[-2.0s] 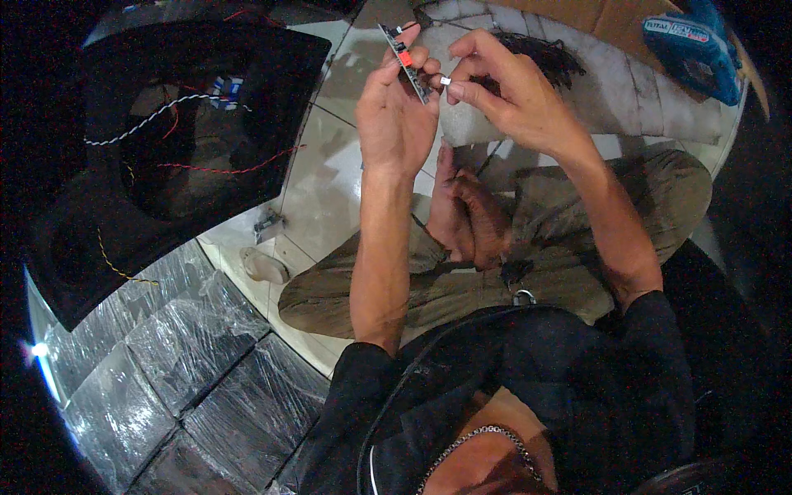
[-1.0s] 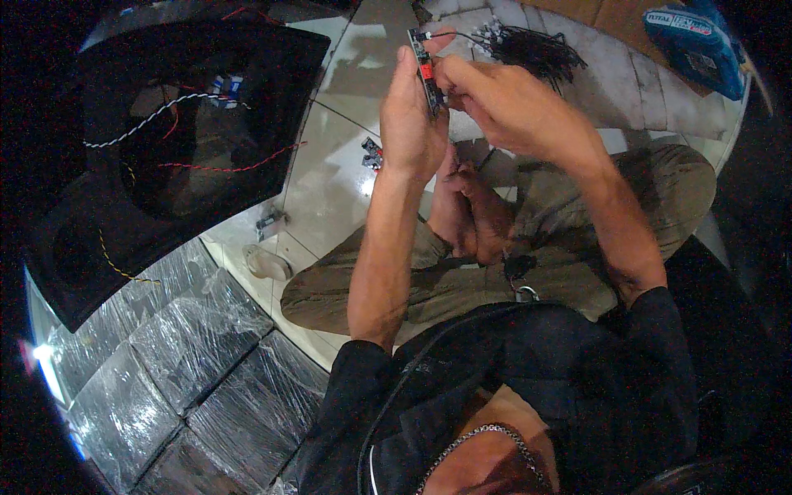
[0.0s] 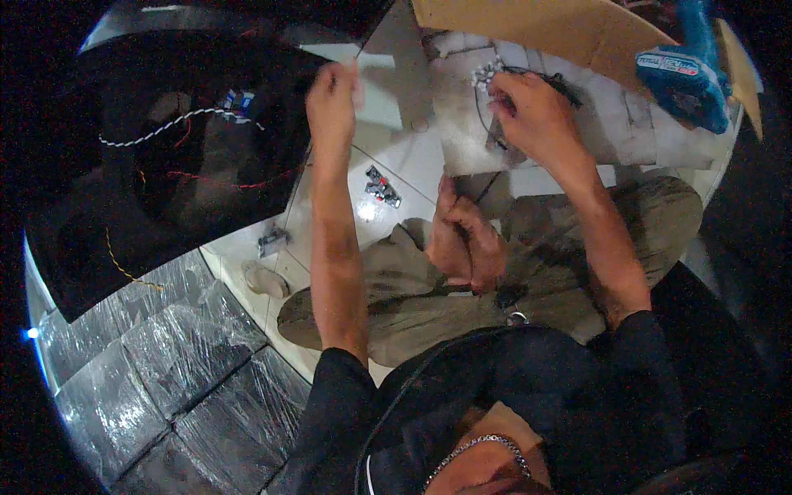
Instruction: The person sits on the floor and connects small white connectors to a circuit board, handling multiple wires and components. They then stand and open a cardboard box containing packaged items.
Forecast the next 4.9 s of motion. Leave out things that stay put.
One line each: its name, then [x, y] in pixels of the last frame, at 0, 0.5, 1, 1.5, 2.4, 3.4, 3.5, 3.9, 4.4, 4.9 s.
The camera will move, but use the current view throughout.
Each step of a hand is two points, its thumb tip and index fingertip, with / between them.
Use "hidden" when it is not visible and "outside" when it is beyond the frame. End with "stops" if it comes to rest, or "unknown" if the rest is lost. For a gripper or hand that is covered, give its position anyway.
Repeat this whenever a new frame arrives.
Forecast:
narrow circuit board with red part: [381, 183] [383, 177] [396, 112] [418, 108] [423, 115] [394, 132] [397, 132] [409, 114] [407, 110] [425, 112]
black wire with white connector: hidden [470, 104] [445, 107] [445, 110] [446, 117] [416, 80] [414, 77] [408, 62] [425, 60] [454, 69]
black wire with white connector: hidden hidden hidden hidden hidden hidden [509, 100] [469, 104] [459, 130] [464, 144]
left hand: [349, 63]/[354, 72] [390, 167]/[371, 170] [405, 114]/[405, 102] [428, 113]/[423, 88] [439, 125]/[426, 101] [384, 124]/[400, 114] [387, 124]/[400, 111] [405, 115]/[408, 94] [410, 114]/[402, 87] [430, 119]/[418, 89]
right hand: [499, 101]/[497, 84] [484, 113]/[476, 93] [459, 116]/[456, 107] [456, 118]/[455, 122] [456, 124]/[453, 131] [522, 105]/[518, 91] [519, 100]/[515, 83] [485, 115]/[485, 106] [476, 130]/[480, 126] [482, 142]/[481, 137]

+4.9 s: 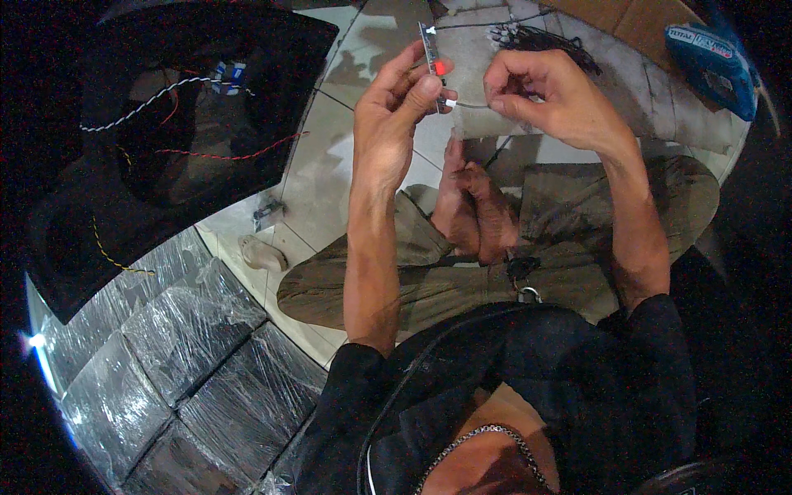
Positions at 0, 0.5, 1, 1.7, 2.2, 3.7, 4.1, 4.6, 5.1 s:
narrow circuit board with red part: [433, 67] [449, 78] [448, 78] outside hidden hidden hidden hidden hidden
narrow circuit board with red part: hidden hidden hidden [394, 161] [394, 161] [393, 105] [453, 59] [464, 60] [479, 53]
black wire with white connector: [464, 25] [482, 45] [473, 34] outside hidden hidden hidden hidden hidden
black wire with white connector: [475, 105] [480, 110] [478, 104] [506, 31] hidden hidden hidden hidden hidden
black wire with white connector: hidden hidden hidden hidden hidden [519, 12] [492, 35] [485, 47] [485, 45]
black wire with white connector: hidden hidden hidden hidden hidden [536, 11] [511, 26] [500, 30] [499, 29]
left hand: [438, 76]/[421, 46] [451, 88]/[434, 55] [459, 88]/[435, 58] outside [369, 73]/[368, 74] [397, 101]/[384, 78] [460, 77]/[439, 41] [457, 77]/[438, 45] [466, 72]/[453, 39]
right hand: [496, 104]/[494, 98] [499, 108]/[496, 102] [477, 113]/[475, 101] [524, 110]/[490, 54] [528, 64]/[527, 46] [523, 17]/[527, 5] [500, 38]/[502, 25] [491, 42]/[492, 38] [490, 40]/[490, 40]

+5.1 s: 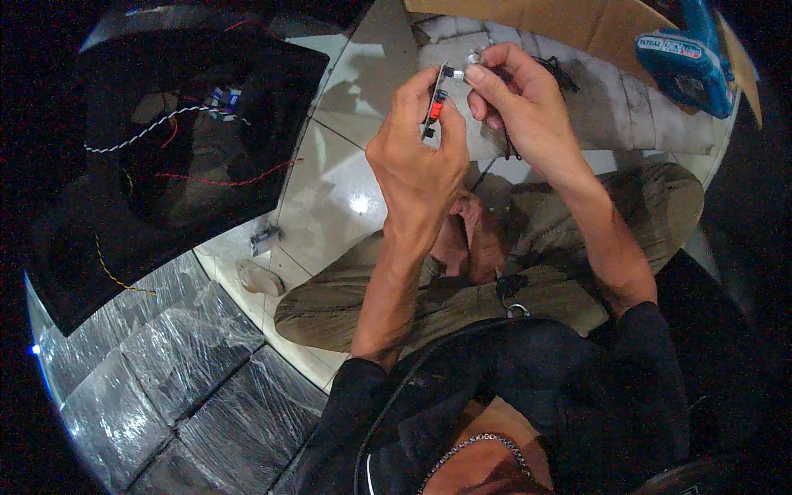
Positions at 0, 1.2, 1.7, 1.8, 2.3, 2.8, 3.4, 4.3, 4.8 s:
narrow circuit board with red part: [436, 101] [437, 105] [394, 110] [391, 112] [402, 110] [401, 110] [411, 110] hidden hidden
black wire with white connector: [463, 74] [453, 82] [430, 63] [430, 62] [437, 63] [421, 58] [420, 56] hidden hidden
black wire with white connector: [475, 58] [467, 69] [430, 125] [430, 127] [440, 129] [433, 123] [440, 119] hidden hidden
bundle of black wires with white connectors: [552, 72] [552, 72] [552, 72] [552, 72] [552, 72] [552, 72] [552, 72] [552, 72] [501, 66]
left hand: [446, 103]/[432, 72] [447, 90]/[432, 79] [380, 92]/[386, 70] [381, 92]/[387, 69] [403, 85]/[397, 62] [398, 85]/[381, 66] [411, 86]/[383, 66] [380, 4]/[387, 2] [442, 102]/[438, 90]
right hand: [467, 70]/[468, 69] [458, 77]/[461, 73] [443, 128]/[432, 117] [441, 128]/[433, 118] [451, 128]/[436, 113] [450, 138]/[436, 112] [441, 139]/[438, 109] [516, 91]/[530, 40] [526, 85]/[522, 58]

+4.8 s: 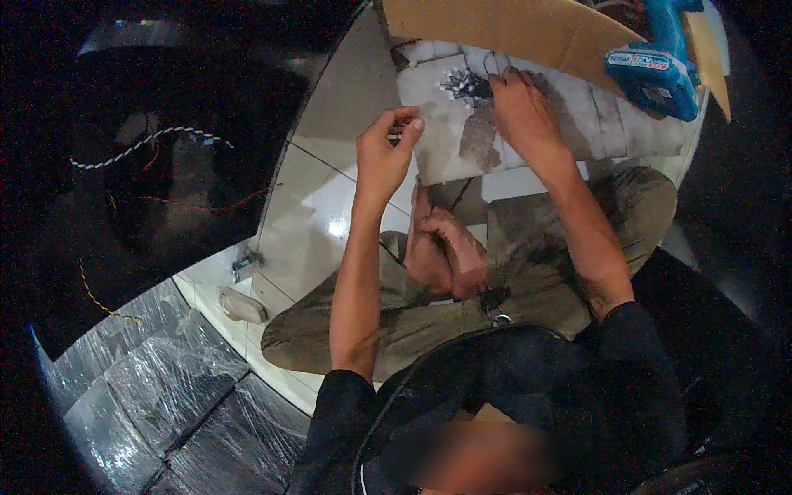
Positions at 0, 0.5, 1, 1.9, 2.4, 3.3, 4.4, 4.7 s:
bundle of black wires with white connectors: [476, 87] [475, 79] [468, 88] [458, 108] [461, 113] [457, 117] [449, 125] [441, 122]
left hand: [419, 123]/[414, 112] [454, 117]/[431, 96] [342, 104]/[342, 99] [435, 108]/[426, 103] [426, 114]/[411, 97] [448, 127]/[423, 107] [435, 122]/[412, 100] [420, 115]/[401, 95]
right hand: [498, 103]/[494, 77] [489, 99]/[487, 89] [484, 105]/[479, 92] [459, 106]/[448, 115] [463, 109]/[454, 116] [459, 115]/[454, 126] [450, 122]/[444, 135] [448, 126]/[441, 136]

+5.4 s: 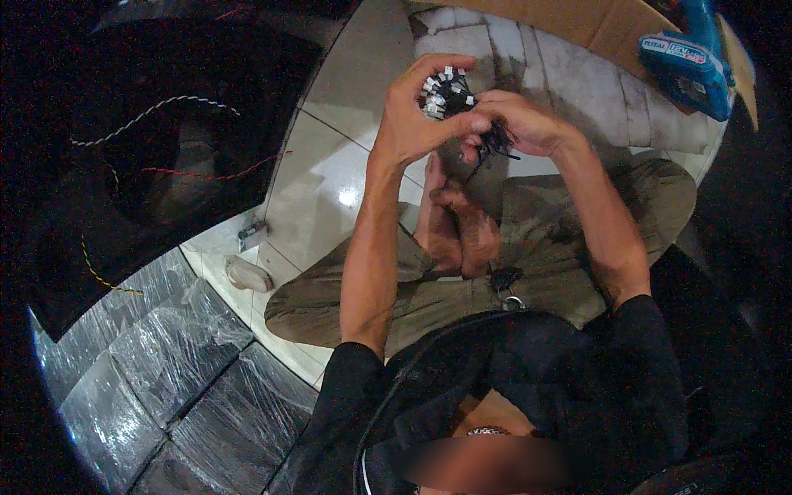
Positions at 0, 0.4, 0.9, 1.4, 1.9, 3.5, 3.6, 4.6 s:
bundle of black wires with white connectors: [460, 103] [468, 111] [470, 108] [471, 107] [464, 100] [443, 155] [440, 154] [455, 89]
left hand: [486, 128]/[468, 60] [469, 102]/[478, 84] [465, 86]/[467, 62] [461, 92]/[463, 65] [457, 115]/[466, 72] [443, 122]/[427, 133] [431, 123]/[418, 136] [385, 108]/[382, 102]
right hand: [468, 112]/[460, 122] [464, 116]/[460, 134] [465, 120]/[460, 128] [463, 111]/[459, 121] [457, 102]/[482, 130] [433, 173]/[441, 179] [430, 173]/[440, 182] [458, 101]/[474, 123]

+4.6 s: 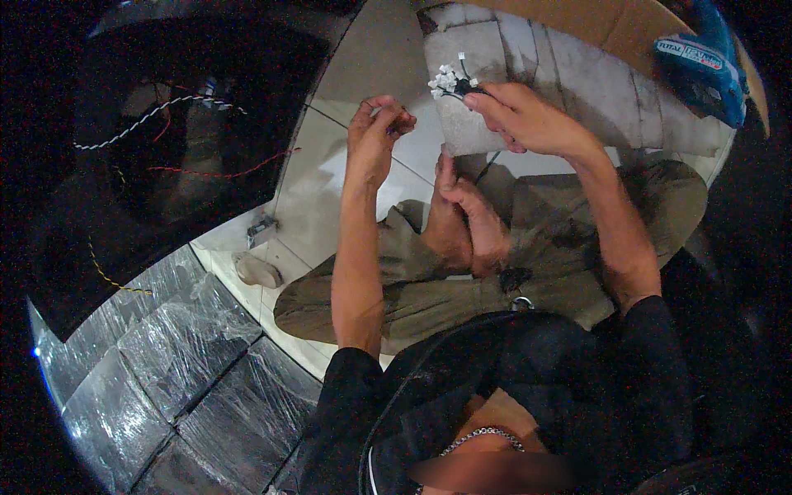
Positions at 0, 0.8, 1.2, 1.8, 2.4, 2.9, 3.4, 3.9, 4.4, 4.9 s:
bundle of black wires with white connectors: [465, 87] [461, 117] [463, 71] [467, 123] [462, 69] [474, 50] [457, 82] [440, 140] [367, 187] [280, 212]
yellow rubber band: [405, 115] [455, 112] [460, 82] [460, 117] [457, 103] [482, 88] [464, 83] [436, 142] [343, 181] [282, 213]
left hand: [394, 105]/[391, 99] [450, 140]/[443, 66] [452, 123]/[457, 145] [448, 156]/[459, 97] [457, 139]/[456, 148] [473, 166]/[484, 144] [431, 112]/[400, 74] [417, 126]/[413, 116] [351, 193]/[344, 171] [197, 233]/[186, 243]
right hand: [468, 99]/[484, 121] [467, 134]/[480, 134] [469, 87]/[478, 90] [464, 131]/[475, 128] [466, 72]/[475, 99] [483, 52]/[470, 75] [456, 98]/[456, 80] [452, 154]/[446, 126] [384, 193]/[376, 175] [284, 219]/[278, 203]

